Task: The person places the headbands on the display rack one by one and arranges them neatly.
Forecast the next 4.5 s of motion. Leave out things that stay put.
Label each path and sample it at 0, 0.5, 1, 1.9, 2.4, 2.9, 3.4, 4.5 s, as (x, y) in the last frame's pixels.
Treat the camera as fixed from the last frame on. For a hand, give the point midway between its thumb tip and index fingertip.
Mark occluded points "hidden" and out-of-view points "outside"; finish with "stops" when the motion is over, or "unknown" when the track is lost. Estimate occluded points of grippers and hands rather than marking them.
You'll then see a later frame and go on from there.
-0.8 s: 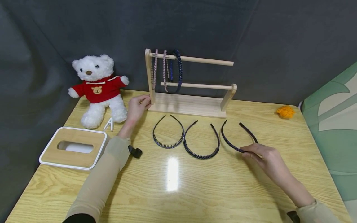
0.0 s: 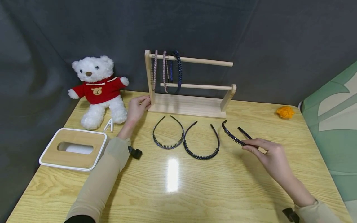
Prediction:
black toothed headband: (241, 143) (242, 136) (246, 128) (247, 119) (249, 112) (250, 107) (251, 100) (256, 95)
right hand: (248, 147) (250, 139) (253, 131) (254, 122) (257, 115) (258, 109) (258, 101) (261, 86)

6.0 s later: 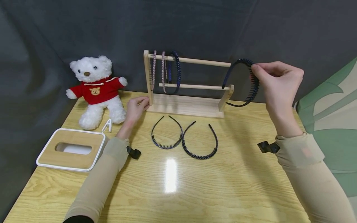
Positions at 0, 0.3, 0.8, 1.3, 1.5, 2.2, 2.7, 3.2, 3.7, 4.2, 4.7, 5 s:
black toothed headband: (254, 78) (252, 75) (247, 72) (238, 71) (233, 71) (220, 69) (214, 69) (207, 68) (200, 68) (195, 68) (192, 68) (190, 68)
right hand: (259, 65) (257, 63) (250, 57) (240, 57) (236, 57) (222, 53) (215, 53) (209, 54) (201, 52) (195, 52) (192, 52) (190, 53)

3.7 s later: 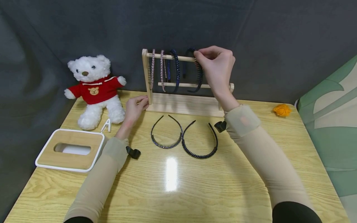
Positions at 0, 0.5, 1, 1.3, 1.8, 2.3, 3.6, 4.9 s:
black toothed headband: (199, 66) (194, 66) (191, 67) (189, 67) (186, 67) (190, 67) stops
right hand: (200, 50) (194, 50) (191, 51) (189, 51) (188, 53) (192, 50) (210, 62) (217, 100)

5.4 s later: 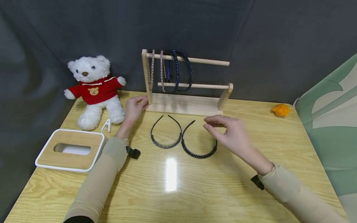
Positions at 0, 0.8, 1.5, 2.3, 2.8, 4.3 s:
black toothed headband: (199, 157) (199, 157) (199, 157) (198, 156) (198, 156) (205, 139)
right hand: (209, 123) (204, 145) (202, 154) (202, 158) (202, 157) (211, 141)

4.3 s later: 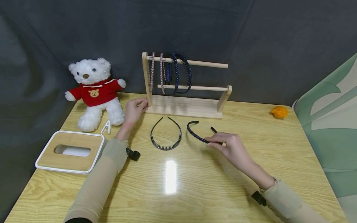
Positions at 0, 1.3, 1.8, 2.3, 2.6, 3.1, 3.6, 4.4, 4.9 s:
black toothed headband: (204, 141) (217, 121) (220, 115) (225, 108) (228, 105) (234, 99) (237, 94) (244, 86) (245, 80)
right hand: (210, 143) (222, 124) (224, 117) (230, 110) (232, 106) (239, 100) (243, 94) (248, 82) (250, 75)

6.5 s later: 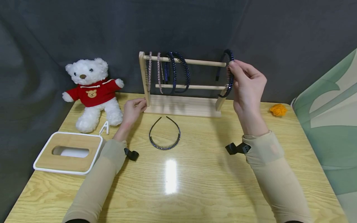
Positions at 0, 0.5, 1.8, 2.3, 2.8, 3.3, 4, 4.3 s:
black toothed headband: (231, 68) (220, 68) (199, 69) (195, 69) (193, 70) (195, 70) (198, 70) (198, 70)
right hand: (235, 61) (224, 61) (202, 60) (198, 61) (196, 62) (198, 63) (203, 67) (205, 67)

